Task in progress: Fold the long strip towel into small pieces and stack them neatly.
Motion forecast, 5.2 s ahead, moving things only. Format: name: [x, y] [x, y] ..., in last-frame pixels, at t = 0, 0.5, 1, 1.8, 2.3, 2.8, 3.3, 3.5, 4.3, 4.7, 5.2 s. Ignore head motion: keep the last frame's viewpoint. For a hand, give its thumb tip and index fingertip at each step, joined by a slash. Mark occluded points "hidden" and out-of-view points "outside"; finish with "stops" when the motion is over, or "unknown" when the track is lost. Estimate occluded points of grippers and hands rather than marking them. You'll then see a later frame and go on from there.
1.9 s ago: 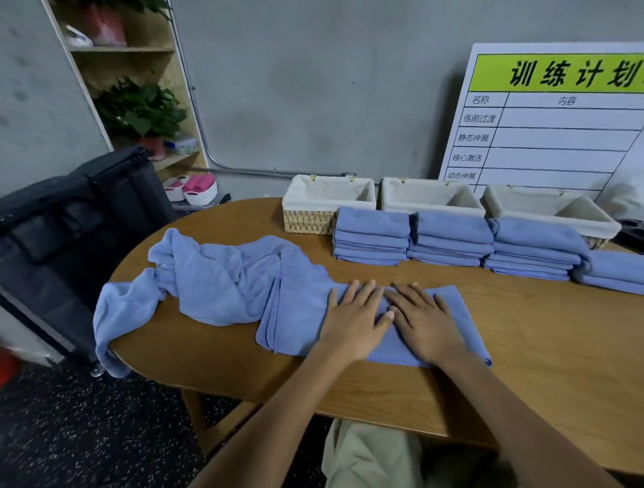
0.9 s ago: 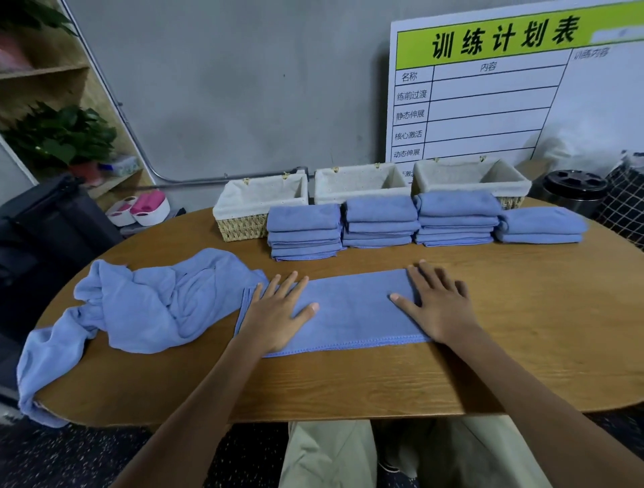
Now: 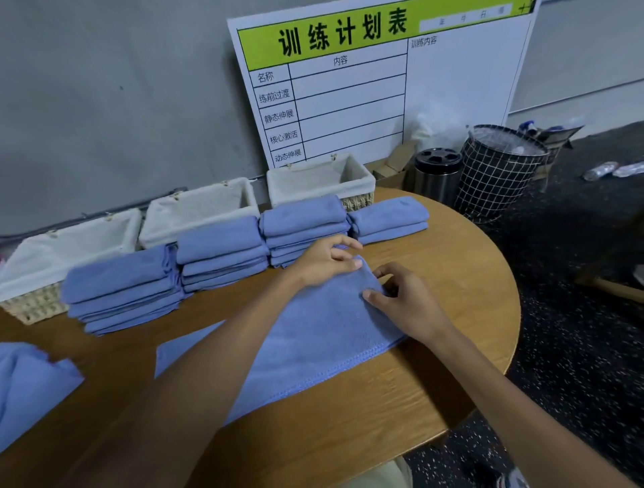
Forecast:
blue towel: [297, 340] [251, 352] [199, 370] [216, 368] [212, 377] [206, 342] [163, 396] [169, 400] [212, 361] [242, 325] [380, 192]
left hand: [359, 266]/[359, 254] [264, 237]/[282, 232] [96, 265]/[159, 276] [194, 360]/[184, 322] [195, 316]/[198, 305] [175, 289]/[177, 288] [116, 356]/[125, 360] [132, 361]/[141, 354] [190, 355]/[180, 356] [219, 315]/[197, 329] [363, 179]/[343, 177]
right hand: [363, 292]/[374, 282] [299, 300]/[299, 274] [148, 366]/[154, 342] [238, 334]/[261, 301] [215, 330]/[219, 323] [222, 279]/[219, 271] [193, 379]/[174, 367] [196, 358]/[189, 355] [229, 332]/[243, 322] [260, 295]/[269, 276] [394, 169]/[407, 156]

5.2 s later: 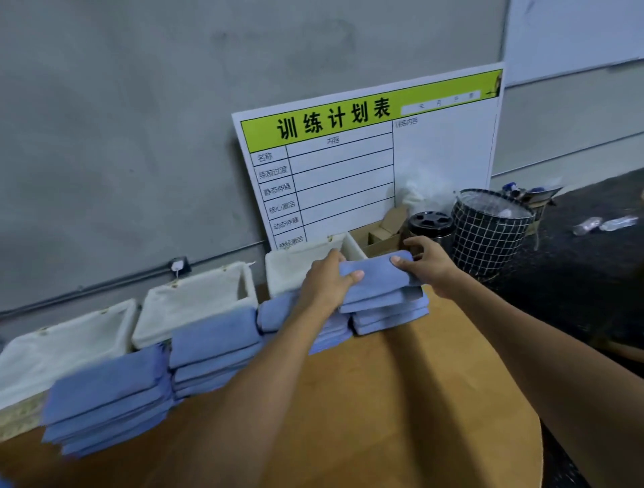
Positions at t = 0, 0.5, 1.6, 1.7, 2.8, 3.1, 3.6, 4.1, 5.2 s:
left hand: [361, 270]/[341, 267] [368, 284]/[359, 274] [185, 435]/[185, 444] [129, 479]/outside outside outside outside [26, 382]/[30, 390] [108, 405]/[96, 429]
right hand: [390, 258]/[402, 243] [387, 278]/[402, 263] [287, 408]/[290, 410] [226, 453]/[231, 449] outside [25, 485]/outside [65, 381]/[88, 387] [110, 401]/[151, 406] [120, 413]/[124, 399]

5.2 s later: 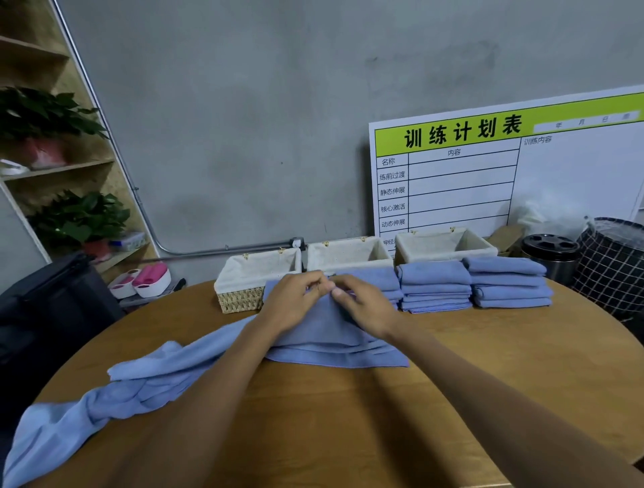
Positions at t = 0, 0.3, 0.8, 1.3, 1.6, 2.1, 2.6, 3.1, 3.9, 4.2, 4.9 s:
blue towel: [320, 334] [312, 334] [302, 318] [311, 281] [313, 295] [355, 357] [358, 398] [370, 397] [370, 394] [371, 395] [359, 393]
left hand: [331, 285]/[324, 296] [303, 303]/[290, 315] [228, 287]/[220, 297] [197, 242]/[183, 250] [174, 219]/[158, 233] [194, 255]/[181, 262] [262, 326]/[248, 325] [302, 367]/[296, 344] [304, 361]/[293, 341] [311, 367]/[304, 352] [286, 358]/[288, 348]
right hand: [335, 292]/[331, 289] [332, 290]/[336, 297] [377, 265]/[383, 272] [398, 199]/[438, 219] [433, 175]/[492, 197] [442, 200]/[483, 221] [422, 304]/[443, 313] [430, 340]/[428, 326] [435, 325]/[433, 322] [432, 339]/[429, 330] [413, 348]/[412, 333]

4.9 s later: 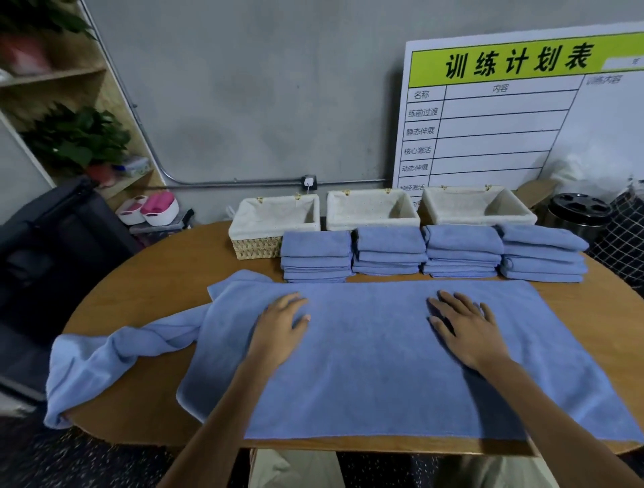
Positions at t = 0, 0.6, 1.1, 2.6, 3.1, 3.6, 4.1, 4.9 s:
blue towel: [377, 357] [370, 358] [384, 355] [390, 359] [389, 360] [391, 361] [377, 363] [393, 360]
left hand: [305, 315]/[305, 302] [228, 284]/[228, 277] [220, 323]/[217, 308] [201, 361]/[188, 354] [186, 361]/[195, 348] [193, 374]/[182, 374] [272, 362]/[262, 331] [400, 344]/[382, 312]
right hand: [432, 315]/[432, 299] [388, 312]/[389, 295] [338, 330]/[337, 317] [301, 342]/[302, 324] [302, 342]/[302, 324] [300, 343]/[302, 326] [372, 328]/[377, 304] [467, 336]/[458, 309]

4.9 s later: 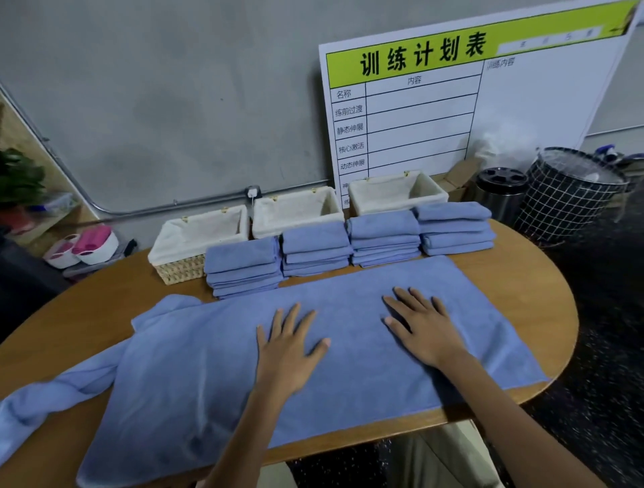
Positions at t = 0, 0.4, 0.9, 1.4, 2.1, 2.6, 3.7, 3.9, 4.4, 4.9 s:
blue towel: [327, 357] [327, 359] [322, 365] [323, 362] [312, 339] [314, 360] [316, 357] [316, 357] [318, 366] [316, 375]
left hand: [329, 340]/[314, 311] [328, 341]/[314, 310] [250, 304]/[254, 297] [243, 309]/[242, 308] [215, 286]/[199, 294] [198, 365]/[191, 369] [180, 383]/[184, 377] [174, 373]/[181, 372] [175, 412]/[183, 401] [177, 438]/[186, 415]
right hand: [389, 319]/[387, 294] [440, 306]/[437, 307] [388, 272]/[386, 274] [381, 272]/[382, 274] [377, 254]/[387, 255] [415, 315]/[423, 314] [446, 331]/[450, 321] [447, 331]/[454, 320] [458, 351]/[474, 339] [470, 369]/[461, 333]

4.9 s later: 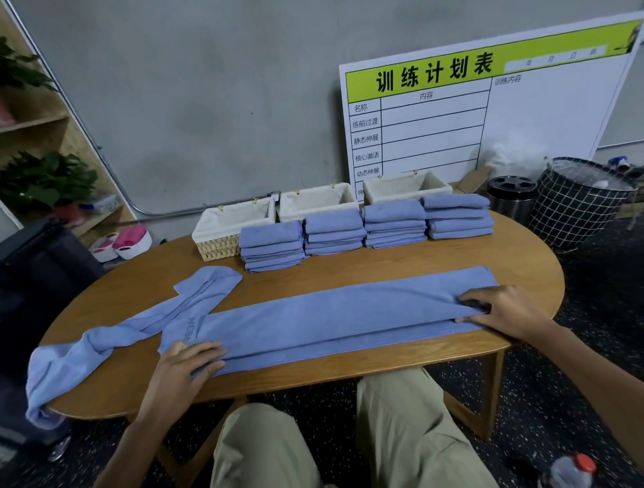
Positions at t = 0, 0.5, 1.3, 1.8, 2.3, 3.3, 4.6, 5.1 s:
blue towel: [332, 322] [330, 323] [340, 320] [340, 326] [337, 320] [347, 321] [334, 320] [343, 319]
left hand: [221, 360]/[224, 352] [219, 363]/[222, 358] [356, 319]/[348, 299] [430, 322]/[411, 287] [377, 328]/[358, 293] [157, 335]/[174, 320] [155, 313]/[175, 305] [258, 339]/[252, 301]
right hand: [462, 317]/[458, 298] [478, 311]/[473, 304] [463, 289]/[459, 273] [447, 289]/[441, 269] [448, 290]/[442, 270] [202, 364]/[209, 352] [218, 306]/[220, 314] [275, 322]/[274, 298]

